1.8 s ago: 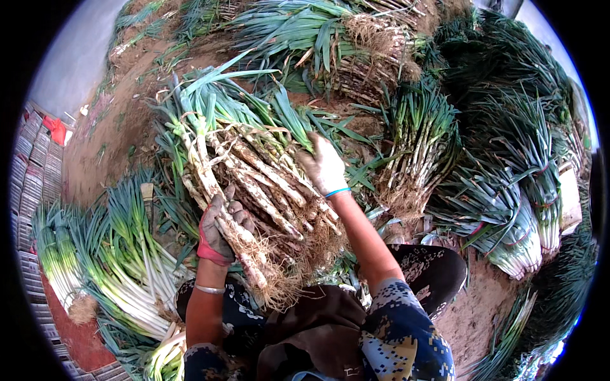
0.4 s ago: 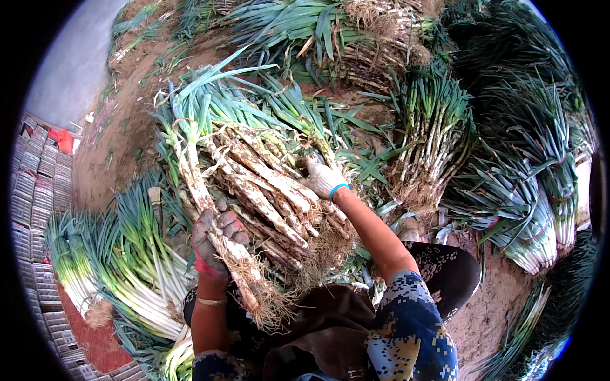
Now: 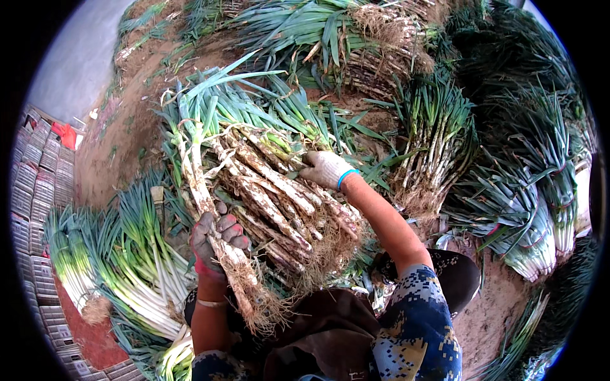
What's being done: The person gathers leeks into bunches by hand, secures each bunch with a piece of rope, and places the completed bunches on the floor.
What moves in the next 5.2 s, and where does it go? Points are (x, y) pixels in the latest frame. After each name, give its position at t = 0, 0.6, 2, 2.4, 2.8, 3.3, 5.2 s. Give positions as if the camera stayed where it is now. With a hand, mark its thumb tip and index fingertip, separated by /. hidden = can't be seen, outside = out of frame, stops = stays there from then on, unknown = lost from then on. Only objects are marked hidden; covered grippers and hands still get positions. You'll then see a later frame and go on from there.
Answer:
bunch of muddy leeks: (200, 195) (194, 192) (213, 217) (213, 238) (199, 209) (193, 216) (324, 307)
left hand: (204, 220)/(219, 209) (204, 218)/(219, 211) (232, 211)/(246, 200) (228, 202)/(247, 195) (228, 199)/(244, 189) (244, 206)/(259, 192) (73, 201)/(90, 141)
right hand: (302, 172)/(310, 165) (303, 171)/(303, 159) (252, 206)/(256, 186) (298, 272)/(292, 244) (267, 265)/(265, 229) (274, 232)/(274, 214) (324, 259)/(307, 216)

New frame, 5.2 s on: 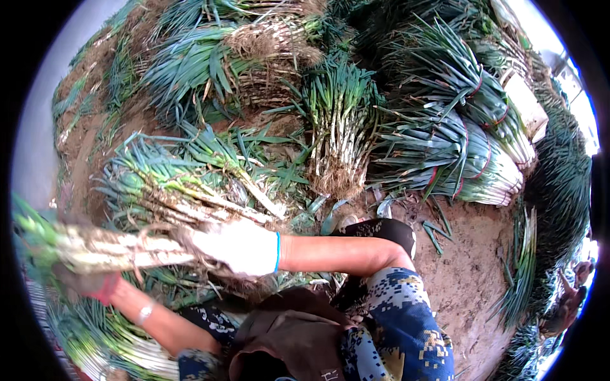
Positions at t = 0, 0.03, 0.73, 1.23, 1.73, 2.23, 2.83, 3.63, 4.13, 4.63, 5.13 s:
bunch of muddy leeks: (124, 250) (118, 226) (342, 120) (350, 125) (312, 131) stops
handful of thick leeks: hidden hidden hidden hidden (171, 217) (153, 221) (162, 238) (154, 232) stops
left hand: (59, 259)/(59, 219) (48, 239)/(53, 193) (236, 158)/(241, 159) (174, 209)/(185, 207) (153, 234)/(162, 226) (154, 234)/(164, 226) (149, 242)/(158, 236) (196, 239)/(190, 238) (193, 242)/(187, 243) (190, 234)/(186, 230) (187, 213)/(180, 212)
right hand: (217, 257)/(184, 227) (213, 244)/(182, 211) (339, 156)/(354, 149) (359, 157)/(373, 157) (246, 186)/(250, 162) (194, 253)/(190, 226) (214, 240)/(219, 215) (238, 204)/(243, 200) (207, 236)/(212, 211) (196, 214)/(197, 214) (199, 215)/(204, 212)

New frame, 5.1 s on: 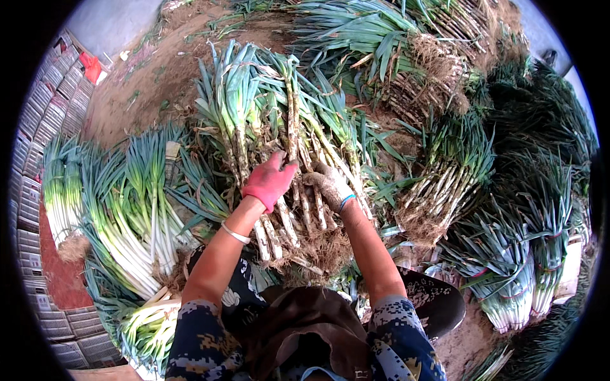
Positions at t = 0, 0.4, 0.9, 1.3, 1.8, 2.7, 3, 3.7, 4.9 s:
bunch of slender muddy leeks: (293, 135) (293, 140) (294, 148) (278, 151) (280, 153) (283, 146) (283, 147) (293, 155) (267, 134)
left hand: (295, 165)/(281, 155) (294, 175)/(287, 171) (290, 171)/(287, 180) (281, 167)/(289, 170) (284, 171)/(287, 172) (272, 173)/(291, 174) (277, 170)/(294, 171) (298, 178)/(310, 182) (255, 146)/(285, 146)
right hand: (306, 175)/(308, 173) (310, 170)/(305, 166) (300, 179)/(295, 171) (294, 182)/(289, 179) (279, 201)/(291, 189) (342, 183)/(354, 176) (332, 192)/(342, 180) (327, 179)/(323, 167) (343, 187)/(348, 183)

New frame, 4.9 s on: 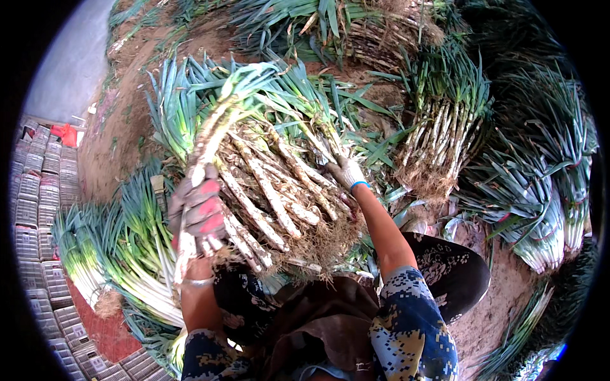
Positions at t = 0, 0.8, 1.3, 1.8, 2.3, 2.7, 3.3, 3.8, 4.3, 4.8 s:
bunch of slender muddy leeks: (205, 152) (144, 171) (144, 192) (76, 233) (154, 289) (193, 249) (203, 187) (214, 188) (213, 189) (207, 186)
left hand: (187, 178)/(213, 166) (121, 208)/(163, 194) (137, 229)/(169, 214) (75, 265)/(103, 241) (174, 343)/(213, 312) (223, 340)/(228, 308) (219, 192)/(230, 195) (229, 195)/(248, 189) (232, 197)/(241, 192) (215, 191)/(231, 185)
right hand: (328, 164)/(334, 157) (296, 183)/(310, 171) (330, 163)/(341, 149) (270, 174)/(277, 155) (298, 130)/(271, 139) (181, 97)/(175, 99) (267, 182)/(280, 165) (243, 217)/(247, 209) (252, 210)/(265, 196) (301, 197)/(308, 185)

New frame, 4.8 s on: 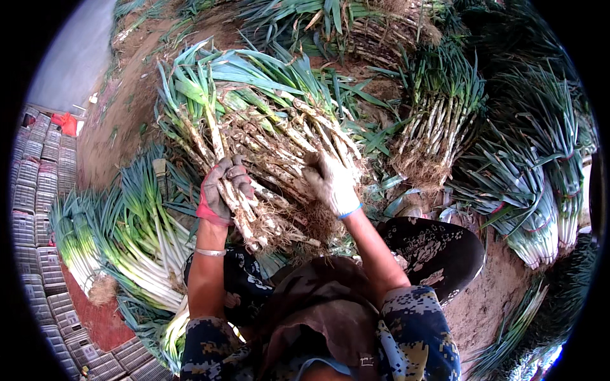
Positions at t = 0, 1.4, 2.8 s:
bunch of slender muddy leeks: (217, 155) (210, 160) (211, 167)
left hand: (224, 161)/(240, 156) (221, 164)/(239, 159) (224, 175)/(242, 171)
right hand: (304, 171)/(311, 162) (306, 184)/(317, 168) (284, 182)/(285, 163)

